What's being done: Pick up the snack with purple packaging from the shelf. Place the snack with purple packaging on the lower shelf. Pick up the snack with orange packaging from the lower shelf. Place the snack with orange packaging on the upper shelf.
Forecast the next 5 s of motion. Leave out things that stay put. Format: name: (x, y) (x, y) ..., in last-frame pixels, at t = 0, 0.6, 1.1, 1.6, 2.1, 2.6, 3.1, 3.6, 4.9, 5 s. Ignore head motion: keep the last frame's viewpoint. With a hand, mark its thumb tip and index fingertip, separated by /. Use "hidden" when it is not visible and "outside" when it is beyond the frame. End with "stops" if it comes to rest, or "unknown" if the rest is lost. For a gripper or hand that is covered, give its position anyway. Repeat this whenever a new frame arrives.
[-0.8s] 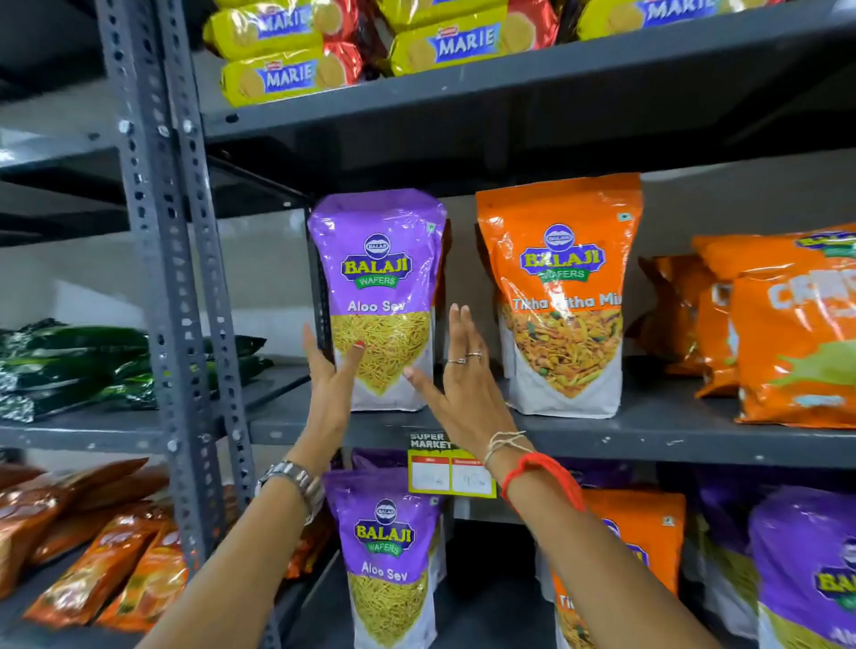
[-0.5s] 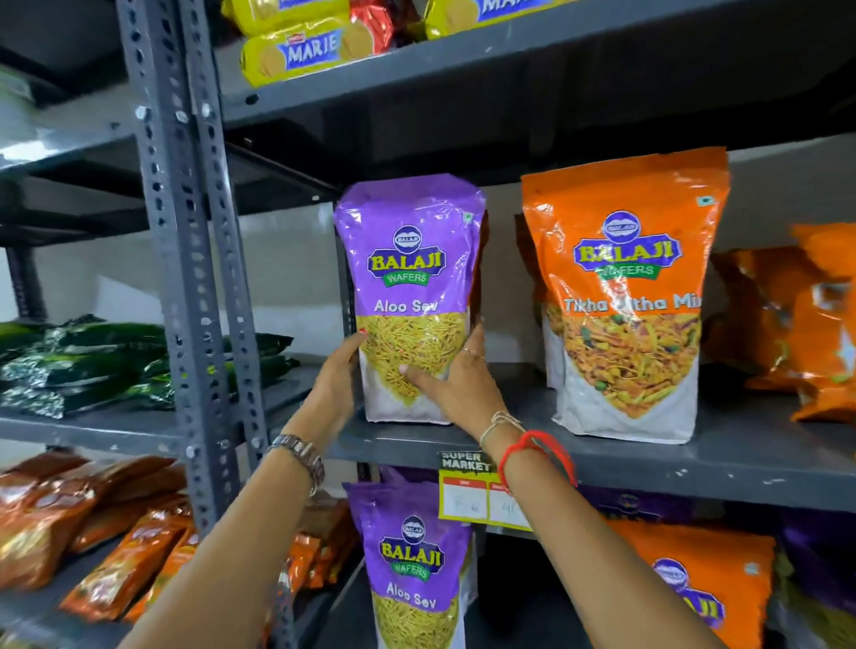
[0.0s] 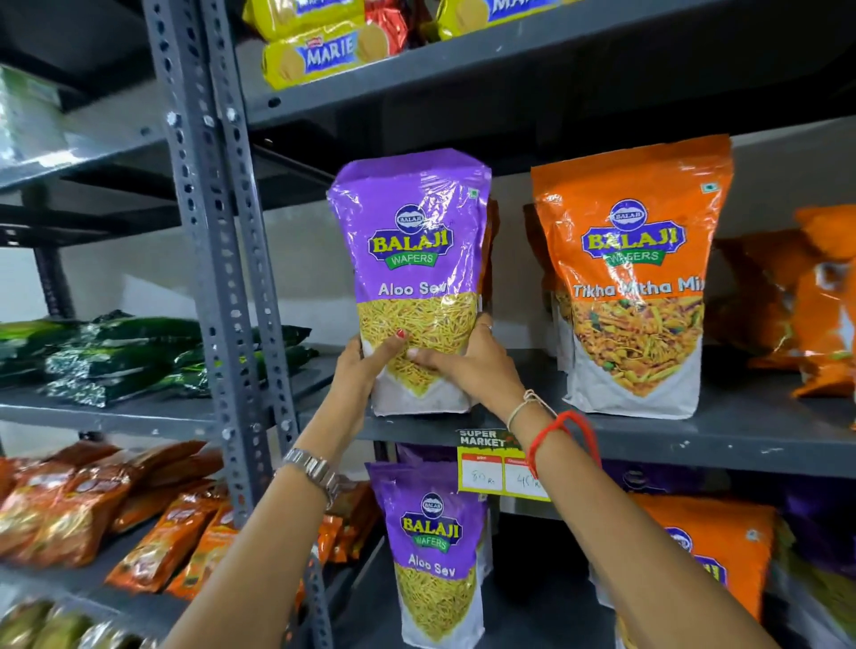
purple Balaji Aloo Sev pouch: (415, 281) (410, 524) (478, 623) (505, 575) (509, 582) stops
orange Balaji Tikha Mitha Mix pouch: (702, 575) (702, 575) (702, 575) (702, 575) (702, 575) (673, 585) (663, 607) (471, 334) (434, 363) (434, 363)
left hand: (408, 341)/(404, 332) outside/(368, 580) outside outside/(474, 607) outside/(557, 645) outside/(632, 621) outside (469, 462)/(443, 416) (358, 397)/(345, 387) (383, 471)/(375, 467)
right hand: (404, 350)/(456, 319) outside/(477, 547) outside outside/(543, 604) outside outside outside (495, 464)/(539, 417) (531, 403)/(550, 382) (595, 489)/(602, 478)

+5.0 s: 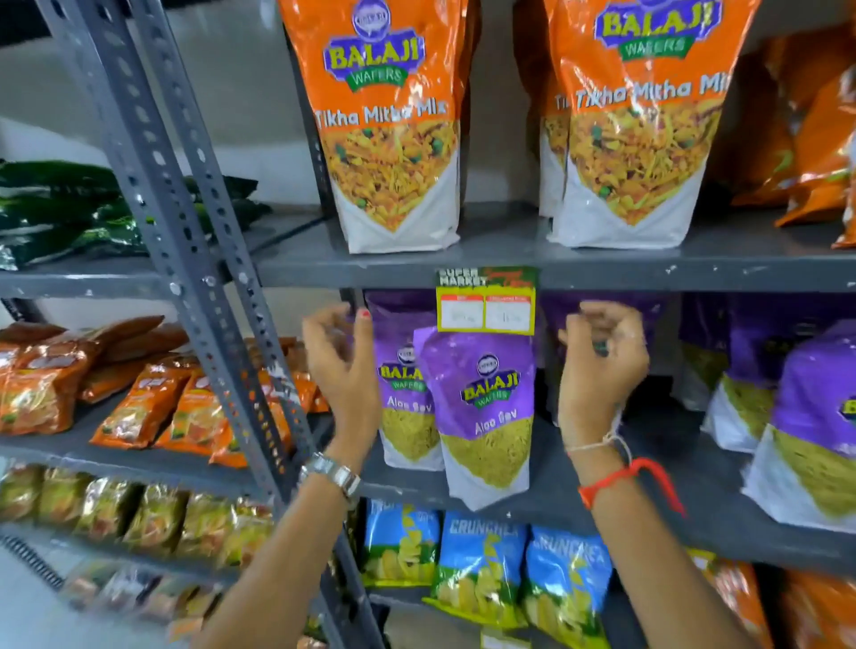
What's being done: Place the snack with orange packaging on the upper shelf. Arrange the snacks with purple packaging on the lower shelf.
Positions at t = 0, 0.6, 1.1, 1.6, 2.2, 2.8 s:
purple Balaji Aloo Sev pouch: (481, 412) (478, 404) (554, 382) (608, 393) stops
left hand: (358, 312)/(349, 308) (462, 448)/(439, 435) (520, 422)/(513, 415) (574, 427)/(566, 423) (569, 431)/(564, 426) (572, 426)/(567, 419)
right hand: (576, 317)/(586, 304) (507, 435)/(525, 414) (566, 427)/(583, 415) (620, 445)/(639, 434) (621, 447)/(642, 433) (621, 442)/(648, 429)

